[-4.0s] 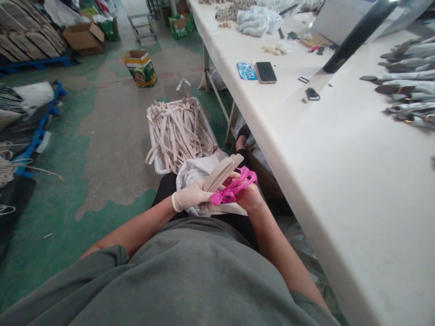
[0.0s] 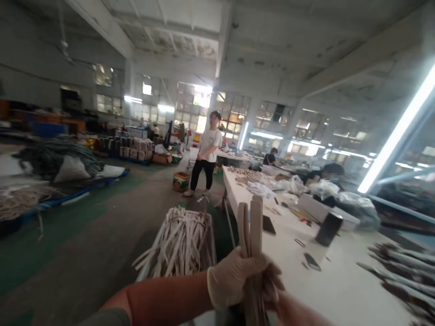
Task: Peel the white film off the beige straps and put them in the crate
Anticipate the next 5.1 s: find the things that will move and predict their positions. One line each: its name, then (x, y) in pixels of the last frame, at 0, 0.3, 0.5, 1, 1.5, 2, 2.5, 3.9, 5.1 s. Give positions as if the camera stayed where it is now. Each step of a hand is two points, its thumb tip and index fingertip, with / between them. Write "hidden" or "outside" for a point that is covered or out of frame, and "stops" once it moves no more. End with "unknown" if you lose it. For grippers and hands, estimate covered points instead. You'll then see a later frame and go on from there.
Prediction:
bundle of beige straps: (251, 258) (242, 305) outside outside outside outside (226, 317) (197, 295) (225, 288)
beige strap: hidden hidden hidden hidden hidden hidden (214, 305) (176, 322) (212, 270)

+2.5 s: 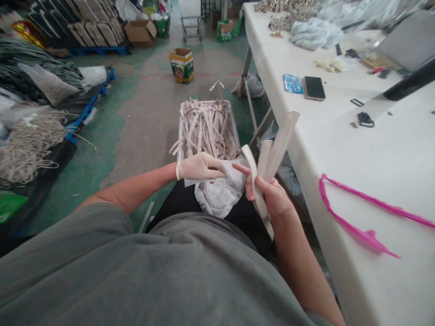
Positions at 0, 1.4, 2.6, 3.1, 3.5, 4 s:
bundle of beige straps: (265, 174) (232, 164) (258, 155) (263, 161) (234, 183) (216, 179)
white plastic bag of film: (221, 190) (215, 191) (225, 182) stops
white film sleeve: hidden hidden (230, 176) (164, 140) (158, 172) (188, 178)
beige strap: (251, 168) (217, 181) (243, 144) (246, 157) (216, 191) (206, 196)
left hand: (224, 176)/(226, 178) (220, 152)/(221, 153) (221, 198)/(224, 198) (137, 119)/(142, 118) (186, 173)/(186, 178) (196, 178)/(199, 182)
right hand: (254, 179)/(245, 183) (228, 188)/(224, 192) (243, 151)/(241, 154) (248, 160)/(242, 168) (220, 197)/(224, 211) (212, 201)/(215, 209)

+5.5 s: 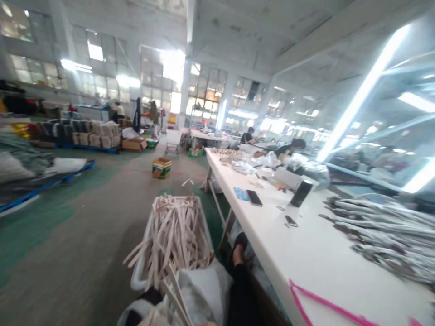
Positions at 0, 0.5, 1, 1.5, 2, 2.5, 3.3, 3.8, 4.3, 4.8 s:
bundle of beige straps: hidden hidden (203, 324) (194, 300) outside (236, 293) (220, 309) outside (236, 316) (219, 308)
white film sleeve: hidden hidden (168, 313) (161, 318) outside outside outside outside hidden hidden
beige strap: hidden hidden outside outside outside outside outside outside (185, 274) hidden

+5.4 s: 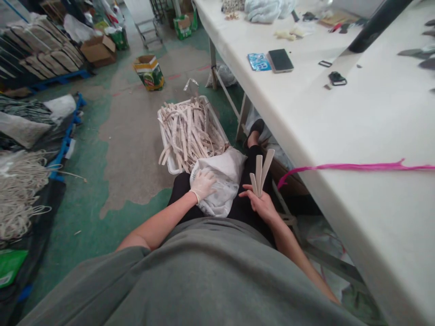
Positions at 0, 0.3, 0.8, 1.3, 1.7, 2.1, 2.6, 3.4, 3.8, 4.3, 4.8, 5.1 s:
bundle of beige straps: (260, 177) (264, 178) (285, 167) (266, 165) (242, 159) (239, 156) (219, 160) (227, 159) (227, 176) (221, 179) (221, 177) (213, 176)
white film sleeve: hidden hidden hidden (223, 144) (207, 145) (185, 131) (199, 117) (210, 176) (183, 167) (198, 172) (199, 172) (194, 176)
beige strap: (254, 184) (257, 184) (274, 173) (254, 179) (236, 171) (233, 166) (213, 168) (222, 167) (222, 185) (212, 188) (212, 185) (206, 188)
left hand: (216, 190)/(216, 184) (210, 174)/(208, 177) (217, 163)/(215, 169) (221, 160)/(219, 158) (205, 144)/(203, 150) (178, 136)/(181, 136) (188, 125)/(192, 122) (216, 182)/(216, 185) (183, 165)/(182, 168) (201, 170)/(202, 171) (207, 174)/(207, 174) (201, 177)/(201, 178)
right hand: (247, 190)/(243, 187) (249, 190)/(245, 186) (261, 179)/(253, 178) (239, 185)/(231, 181) (223, 184)/(227, 192) (224, 180)/(228, 188) (205, 182)/(202, 181) (218, 173)/(217, 179) (221, 192)/(219, 201) (210, 197)/(211, 208) (211, 193)/(213, 202) (210, 195)/(212, 204)

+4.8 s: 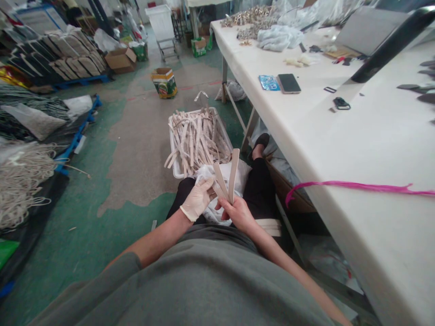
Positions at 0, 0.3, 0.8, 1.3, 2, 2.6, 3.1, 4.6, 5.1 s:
bundle of beige straps: (228, 184) (221, 182) (214, 185) (201, 194) (208, 193) (219, 186) (216, 198) (291, 156) (249, 162)
white film sleeve: (207, 177) (203, 180) (163, 176) (164, 191) (177, 192) (185, 189) (186, 190) (230, 206) (213, 194)
beige strap: (219, 191) (213, 193) (199, 194) (193, 201) (201, 201) (206, 189) (204, 196) (244, 188) (228, 209)
left hand: (215, 179)/(215, 179) (210, 182)/(208, 183) (186, 183)/(185, 186) (191, 198)/(193, 199) (199, 197)/(201, 198) (202, 194)/(205, 194) (206, 196)/(219, 203) (234, 208)/(236, 216) (201, 165)/(200, 169)
right hand: (218, 198)/(218, 208) (217, 200)/(218, 209) (210, 199)/(216, 208) (206, 205)/(213, 213) (209, 204)/(217, 213) (218, 195)/(218, 198) (213, 202)/(207, 202) (258, 170)/(250, 169) unknown

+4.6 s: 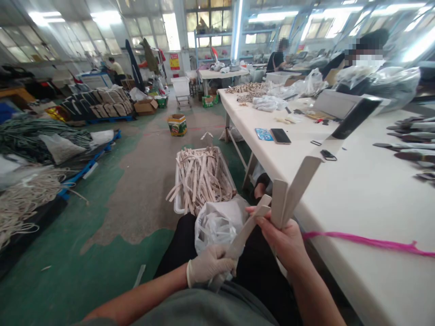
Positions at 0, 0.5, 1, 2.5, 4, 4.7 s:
bundle of beige straps: (285, 204) (249, 204) (230, 205) (225, 274) (225, 235) (212, 247)
white film sleeve: (231, 254) (213, 236) (197, 157) hidden hidden hidden
beige strap: (245, 233) (228, 256) (199, 168) hidden hidden hidden
white film sleeve: hidden hidden hidden (212, 249) (123, 202) (173, 236)
left hand: (235, 255)/(237, 267) (202, 203)/(201, 206) (197, 157)/(200, 158) (211, 255)/(206, 260) (154, 201)/(153, 213) (198, 225)/(199, 232)

